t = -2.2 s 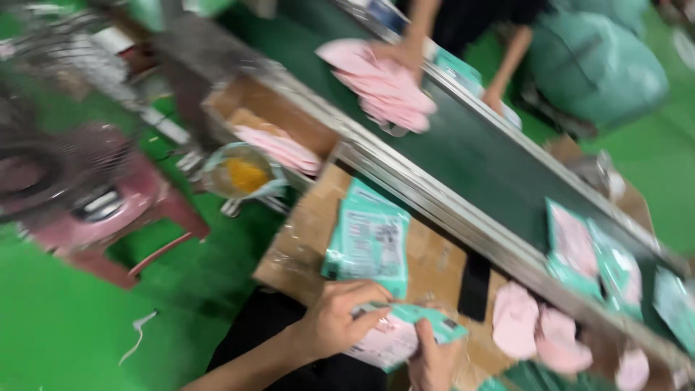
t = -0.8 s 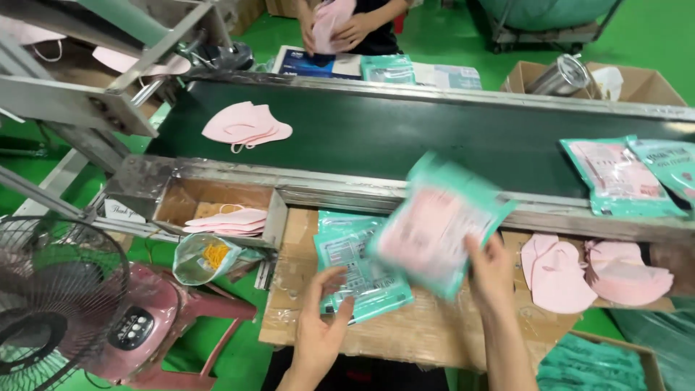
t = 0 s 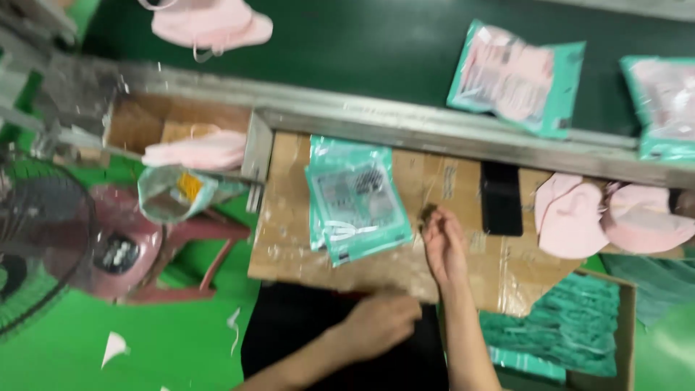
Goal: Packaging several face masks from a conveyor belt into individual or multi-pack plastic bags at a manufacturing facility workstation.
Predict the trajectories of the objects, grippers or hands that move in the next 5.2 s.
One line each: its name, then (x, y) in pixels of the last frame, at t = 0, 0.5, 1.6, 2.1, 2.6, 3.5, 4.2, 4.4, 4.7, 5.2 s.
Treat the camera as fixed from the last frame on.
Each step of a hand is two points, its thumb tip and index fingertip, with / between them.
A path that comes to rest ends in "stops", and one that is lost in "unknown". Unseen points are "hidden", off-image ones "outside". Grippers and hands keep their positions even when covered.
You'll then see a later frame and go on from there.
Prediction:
stack of empty teal bags: (354, 201) (351, 194) (313, 215) (324, 201) (324, 202) (354, 201) stops
stack of pink face masks: (212, 24) (212, 24) (212, 24) (212, 24) (212, 24) (432, 131) (448, 257) (451, 260) (444, 251) (393, 247)
left hand: (411, 330)/(415, 320) (341, 265)/(325, 230) (293, 239)/(275, 212) (324, 234)/(288, 200) (327, 233)/(304, 198) (442, 172)/(462, 148) (439, 292)/(440, 229) (440, 292)/(436, 225) (405, 256)/(404, 229) (369, 233)/(374, 220)
right hand: (448, 225)/(440, 210) (398, 231)/(405, 214) (414, 215)/(416, 203) (380, 222)/(393, 194) (375, 221)/(390, 188) (469, 207)/(522, 170) (427, 273)/(487, 224) (430, 279)/(489, 224) (462, 263)/(467, 245) (411, 235)/(419, 219)

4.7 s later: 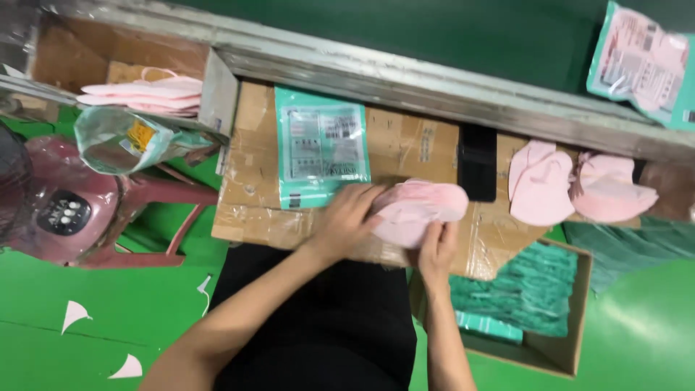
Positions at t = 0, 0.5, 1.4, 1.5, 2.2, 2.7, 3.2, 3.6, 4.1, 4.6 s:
stack of pink face masks: (418, 211) (367, 207) (373, 187) (366, 181) (375, 224) (376, 255) (385, 239) hidden hidden hidden
teal plastic mask bag: (323, 152) (329, 147) (336, 145) (326, 138) (380, 217) (384, 246) (397, 228) (632, 68) stops
left hand: (379, 216)/(378, 188) (342, 191)/(348, 178) (354, 197)/(347, 184) (348, 192)/(344, 180) (359, 212)/(359, 202) (357, 217)/(356, 206) (364, 225)/(360, 193) (324, 198)/(317, 163) (314, 204)/(291, 171) (313, 205)/(304, 169)
right hand: (436, 223)/(441, 205) (386, 194)/(395, 178) (397, 205)/(399, 194) (376, 224)/(366, 213) (431, 218)/(458, 198) (425, 223)/(425, 219) (421, 219)/(432, 209) (477, 133)/(484, 119) (354, 191)/(369, 165) (378, 185)/(387, 167)

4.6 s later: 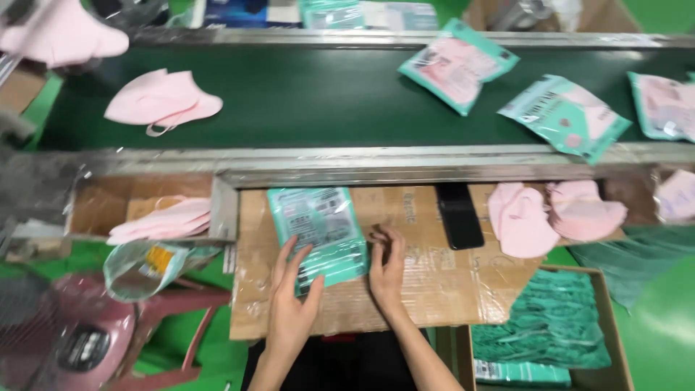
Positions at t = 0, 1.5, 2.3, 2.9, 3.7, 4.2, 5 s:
stack of pink face masks: (163, 100) (163, 100) (163, 100) (163, 100) (163, 100) (230, 83) (421, 276)
left hand: (320, 276)/(307, 245) (324, 356)/(324, 336) outside (398, 361)/(403, 344) (299, 212)/(298, 196) (278, 135)/(236, 77) (390, 315)/(380, 251)
right hand: (377, 246)/(382, 228) (383, 237)/(387, 220) (373, 232)/(378, 216) (381, 231)/(386, 217) (376, 237)/(379, 219) (378, 234)/(382, 216) (407, 286)/(420, 251)

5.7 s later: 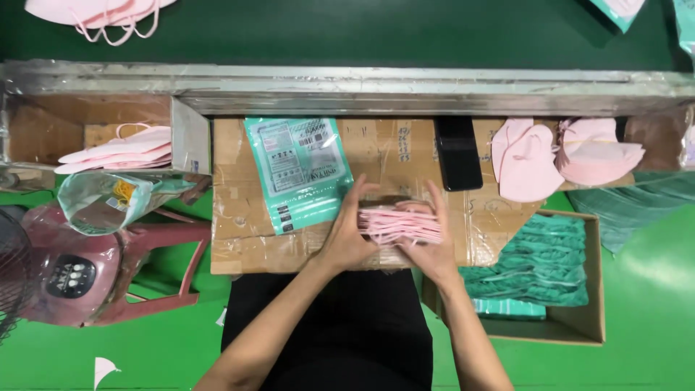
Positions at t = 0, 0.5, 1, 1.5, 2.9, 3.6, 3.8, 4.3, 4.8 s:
stack of pink face masks: (400, 226) (410, 206) (351, 200) (369, 205) (367, 244) (364, 257) (368, 251) hidden hidden
teal plastic mask bag: hidden (306, 173) (295, 162) (366, 147) (359, 238) (349, 253) (357, 242) (596, 23) (596, 23)
stack of pink face masks: (100, 11) (100, 11) (100, 11) (100, 11) (100, 11) (100, 11) (100, 11) outside (438, 214)
left hand: (400, 245)/(378, 181) (343, 218)/(342, 193) (320, 197)/(326, 184) (329, 213)/(309, 189) (317, 219)/(311, 209) (345, 239)/(339, 227) (350, 230)/(345, 217) (312, 14)/outside (411, 233)/(418, 181)
right hand: (390, 238)/(423, 180) (427, 213)/(432, 192) (365, 185)/(366, 169) (385, 196)/(389, 188) (427, 197)/(426, 196) (405, 214)/(403, 210) (386, 222)/(386, 215) (434, 152)/(427, 140) (414, 223)/(436, 175)

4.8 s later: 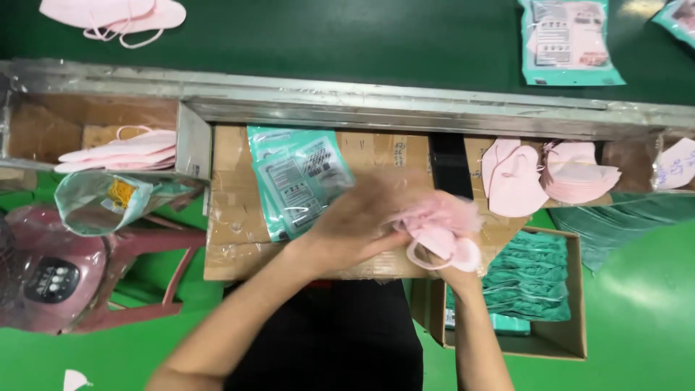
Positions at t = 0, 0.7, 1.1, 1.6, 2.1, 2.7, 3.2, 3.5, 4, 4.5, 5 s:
stack of pink face masks: (437, 226) (406, 243) (437, 230) (356, 241) (370, 241) (366, 199) (361, 232) (357, 260) (350, 283) (344, 273) (355, 278)
teal plastic mask bag: (306, 185) (306, 185) (318, 191) (305, 195) (354, 187) (346, 189) (362, 256) (359, 252) (357, 272) (332, 266) (360, 271)
left hand: (406, 247)/(414, 197) (400, 258)/(383, 195) (341, 236)/(345, 222) (333, 227)/(338, 212) (347, 235)/(339, 227) (366, 245)/(372, 233) (367, 247)/(365, 217) (328, 230)/(329, 219) (328, 233)/(329, 227) (349, 245)/(346, 246) (367, 251)/(360, 244)
right hand: (408, 237)/(430, 192) (389, 252)/(429, 202) (455, 235)/(458, 220) (374, 218)/(376, 205) (388, 219)/(391, 214) (385, 233)/(375, 224) (382, 253)/(390, 239) (427, 233)/(429, 223) (399, 241)/(401, 248) (376, 257)/(379, 249) (374, 251)/(376, 248)

